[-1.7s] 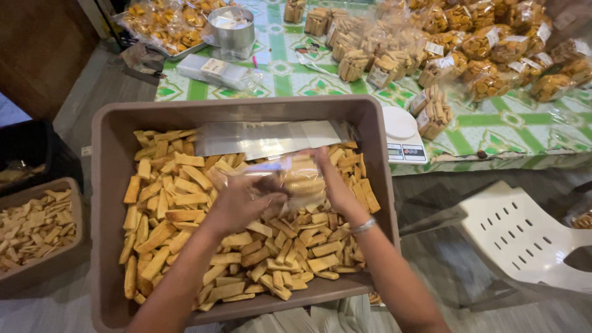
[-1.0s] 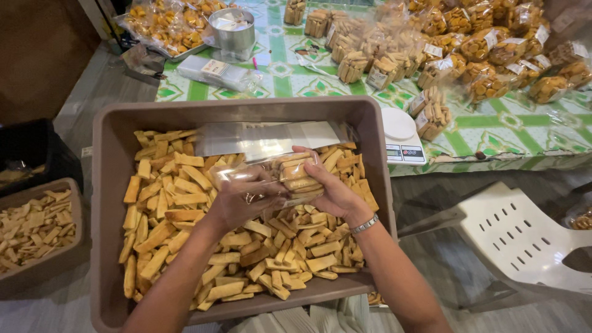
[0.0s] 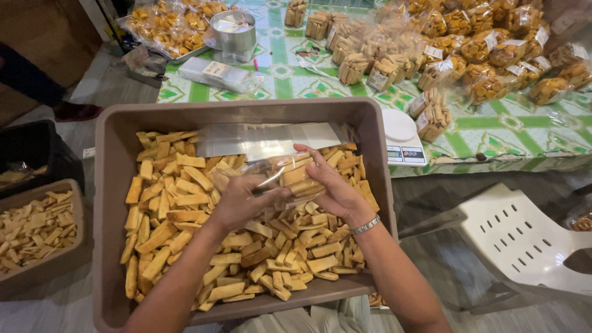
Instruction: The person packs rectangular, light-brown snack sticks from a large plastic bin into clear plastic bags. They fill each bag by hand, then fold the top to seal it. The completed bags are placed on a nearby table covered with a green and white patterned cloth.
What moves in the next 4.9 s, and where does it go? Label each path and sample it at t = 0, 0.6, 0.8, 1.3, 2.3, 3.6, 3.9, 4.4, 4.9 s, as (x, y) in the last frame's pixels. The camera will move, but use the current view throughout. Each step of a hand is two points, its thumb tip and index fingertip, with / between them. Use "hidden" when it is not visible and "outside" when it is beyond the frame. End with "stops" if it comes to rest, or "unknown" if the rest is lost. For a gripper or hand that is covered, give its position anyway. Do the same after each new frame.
clear plastic bag of snack sticks: (294, 177) (288, 175) (286, 170) (287, 172) (333, 141) (296, 177) (291, 175) (294, 177) (297, 169)
light-brown snack stick: hidden hidden hidden hidden (287, 205) (285, 185) (280, 180) (287, 186) (258, 178)
left hand: (286, 195)/(285, 196) (275, 194)/(267, 188) (276, 189)/(268, 186) (273, 183)/(271, 189) (275, 225)/(277, 222) (268, 193)/(273, 182) (262, 180)/(268, 179) (276, 197)/(279, 188) (243, 174)/(251, 165)
right hand: (312, 165)/(296, 148) (305, 193)/(295, 146) (303, 188)/(296, 144) (298, 191)/(294, 144) (347, 148)/(349, 117) (326, 150)/(298, 146) (316, 159)/(296, 146) (310, 177)/(296, 149) (322, 157)/(307, 140)

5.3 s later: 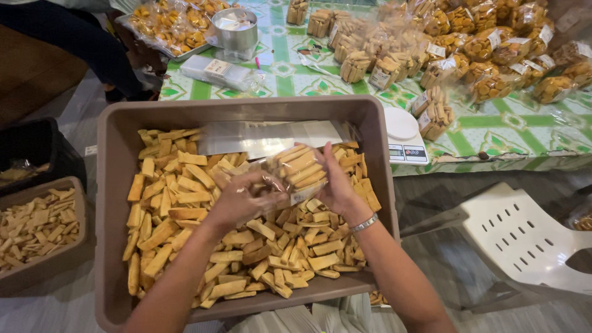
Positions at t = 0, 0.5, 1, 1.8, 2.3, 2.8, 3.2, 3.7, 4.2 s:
clear plastic bag of snack sticks: (296, 172) (284, 172) (286, 169) (286, 169) (287, 175) (286, 170) (288, 171) (288, 169) (287, 165)
left hand: (281, 196)/(279, 195) (277, 192)/(275, 193) (279, 194)/(275, 193) (272, 184)/(275, 175) (271, 189)/(275, 180) (270, 195)/(278, 182) (270, 193)/(275, 177) (264, 186)/(271, 170) (260, 182)/(263, 167)
right hand: (330, 144)/(295, 146) (300, 193)/(291, 143) (301, 190)/(291, 143) (300, 179)/(284, 158) (320, 154)/(289, 154) (318, 154)/(289, 149) (312, 165)/(294, 149) (309, 164)/(295, 146) (310, 163)/(303, 141)

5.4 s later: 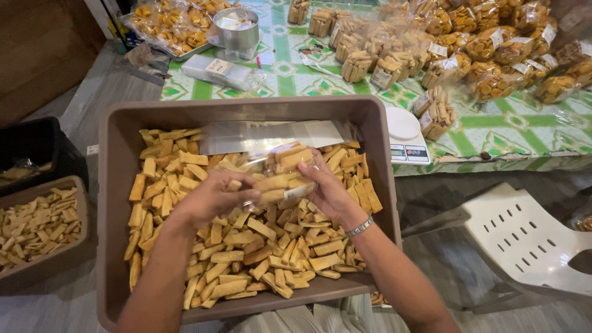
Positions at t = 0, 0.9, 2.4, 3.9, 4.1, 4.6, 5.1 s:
clear plastic bag of snack sticks: (287, 173) (293, 184) (283, 173) (346, 137) stops
left hand: (257, 194)/(258, 198) (286, 209)/(276, 203) (300, 205)/(261, 157) (275, 200)/(279, 192) (264, 199)/(275, 189) (273, 201)/(275, 188) (253, 187)/(246, 185)
right hand: (300, 163)/(296, 148) (312, 152)/(282, 158) (332, 162)/(285, 161) (371, 137)/(337, 126) (370, 136)/(334, 126) stops

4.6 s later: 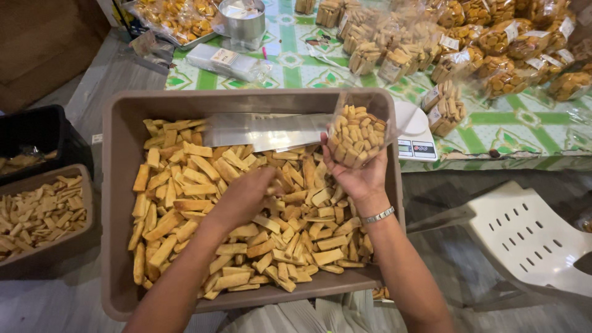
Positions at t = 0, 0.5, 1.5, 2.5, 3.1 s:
clear plastic bag of snack sticks: (358, 132) (357, 133) (353, 133) (337, 138) (333, 139)
left hand: (278, 196)/(280, 182) (259, 182)/(251, 179) (224, 182)/(223, 155) (216, 205)/(219, 187) (237, 171)/(226, 148)
right hand: (379, 132)/(344, 120) (375, 133)/(341, 123) (373, 131)/(337, 122) (361, 134)/(328, 128) (359, 138)/(320, 132)

